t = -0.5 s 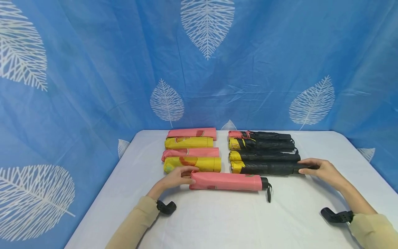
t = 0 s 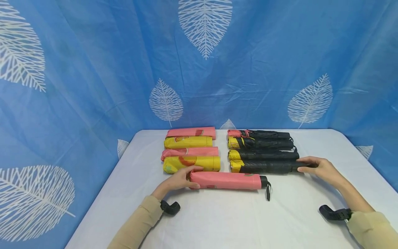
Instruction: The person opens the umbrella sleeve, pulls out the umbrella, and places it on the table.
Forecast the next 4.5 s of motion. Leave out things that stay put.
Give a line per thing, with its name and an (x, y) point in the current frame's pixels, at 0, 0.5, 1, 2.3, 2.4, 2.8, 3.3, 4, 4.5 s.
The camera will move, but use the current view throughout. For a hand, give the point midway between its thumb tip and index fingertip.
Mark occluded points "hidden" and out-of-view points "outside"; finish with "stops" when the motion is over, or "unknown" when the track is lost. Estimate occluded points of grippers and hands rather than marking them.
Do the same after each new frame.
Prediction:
pink umbrella sleeve: (225, 181) (225, 180) (226, 179) (227, 163) (226, 162) (216, 163) (204, 167) (193, 174) hidden
black and yellow folded umbrella: (230, 181) (230, 180) (231, 179) (235, 162) (238, 161) (255, 159) (264, 164) (271, 171) hidden
left hand: (203, 177) (205, 181) (203, 177) (200, 162) (199, 161) (191, 160) (181, 162) (171, 168) unknown
right hand: (300, 164) (305, 159) (298, 153) (272, 157) (274, 155) (287, 155) (301, 161) (309, 168) unknown

